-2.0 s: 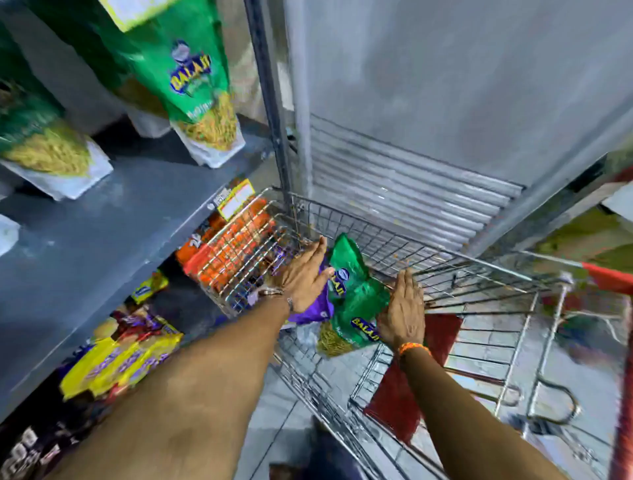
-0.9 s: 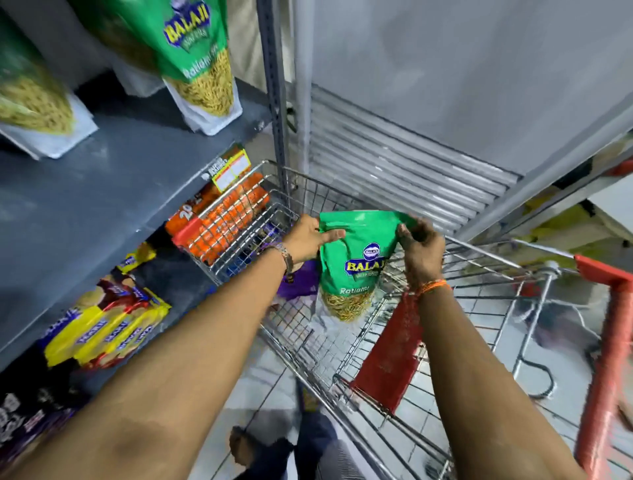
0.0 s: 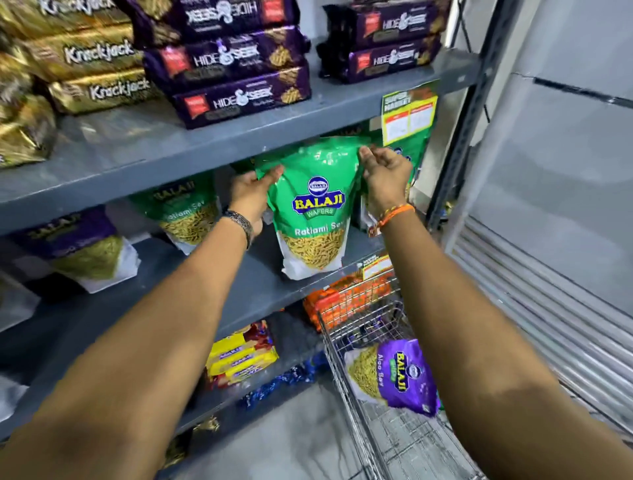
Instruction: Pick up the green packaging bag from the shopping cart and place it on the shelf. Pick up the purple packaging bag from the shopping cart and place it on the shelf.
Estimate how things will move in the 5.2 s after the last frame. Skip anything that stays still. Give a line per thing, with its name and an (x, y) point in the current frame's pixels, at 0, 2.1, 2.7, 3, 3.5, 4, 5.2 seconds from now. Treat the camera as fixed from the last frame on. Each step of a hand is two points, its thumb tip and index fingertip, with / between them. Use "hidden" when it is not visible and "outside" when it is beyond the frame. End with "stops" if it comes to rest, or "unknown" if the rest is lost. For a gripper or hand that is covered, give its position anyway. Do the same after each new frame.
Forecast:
green Balaji Ratlami Sev bag: (315, 208) (296, 201) stops
purple Balaji Aloo Sev bag: (394, 374) (401, 364) (428, 313) (333, 266) (110, 290) (45, 310) (53, 321)
left hand: (283, 168)/(277, 175) (379, 376)/(379, 356) (389, 338)/(395, 305) (316, 316)/(315, 285) (108, 339)/(95, 320) (54, 349)/(36, 335) (354, 347)/(344, 298)
right hand: (357, 157)/(362, 156) (437, 391)/(437, 386) (478, 306)/(471, 304) (382, 239)/(374, 241) (113, 230)/(117, 249) (40, 253)/(40, 264) (450, 347)/(442, 340)

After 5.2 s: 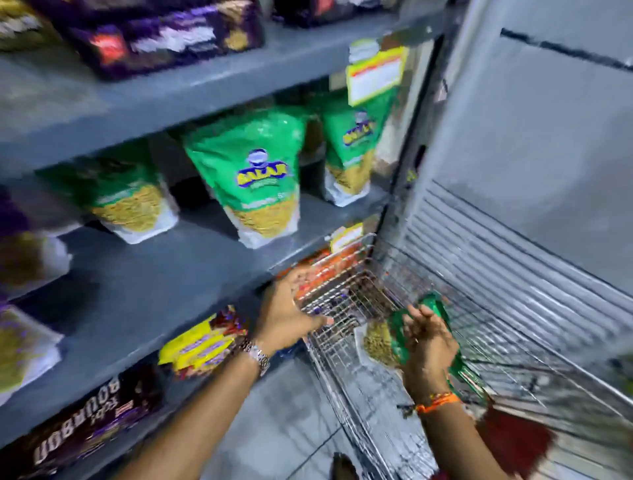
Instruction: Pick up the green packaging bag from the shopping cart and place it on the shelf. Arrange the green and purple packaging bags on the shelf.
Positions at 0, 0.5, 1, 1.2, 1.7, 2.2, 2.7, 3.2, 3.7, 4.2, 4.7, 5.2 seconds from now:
green Balaji Ratlami Sev bag: (398, 338) (417, 341) (412, 336) (415, 327) (362, 267) (162, 239) (156, 234) (152, 239) (157, 232) (143, 235) stops
left hand: (335, 327)/(320, 277) (373, 347)/(383, 313) (378, 336)/(394, 312) (381, 345)/(386, 313) (339, 320)/(318, 280) (192, 289)/(161, 266) (92, 197)/(90, 195) (118, 226)/(92, 205) (188, 284)/(154, 259) (180, 285)/(146, 262) stops
right hand: (426, 314)/(418, 309) (431, 357)/(438, 361) (436, 346)/(437, 351) (445, 338)/(448, 343) (397, 240)/(388, 247) (176, 178)/(205, 197) (185, 157)/(195, 179) (217, 199)/(230, 198) (232, 239)/(295, 200) (242, 242)/(293, 199) stops

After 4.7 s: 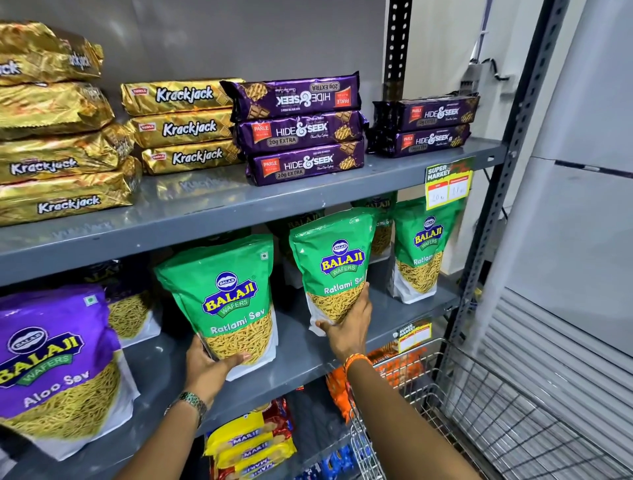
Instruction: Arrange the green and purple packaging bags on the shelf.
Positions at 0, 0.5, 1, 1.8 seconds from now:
purple Balaji Aloo Sev bag: (51, 368) (51, 368) (51, 368) (72, 359)
left hand: (248, 359)/(225, 330) (249, 360)/(226, 330) (36, 445)/(46, 428) (44, 419)/(40, 406)
right hand: (313, 324)/(365, 284) (312, 324)/(365, 285) (224, 329)/(239, 310) (108, 366)/(115, 346)

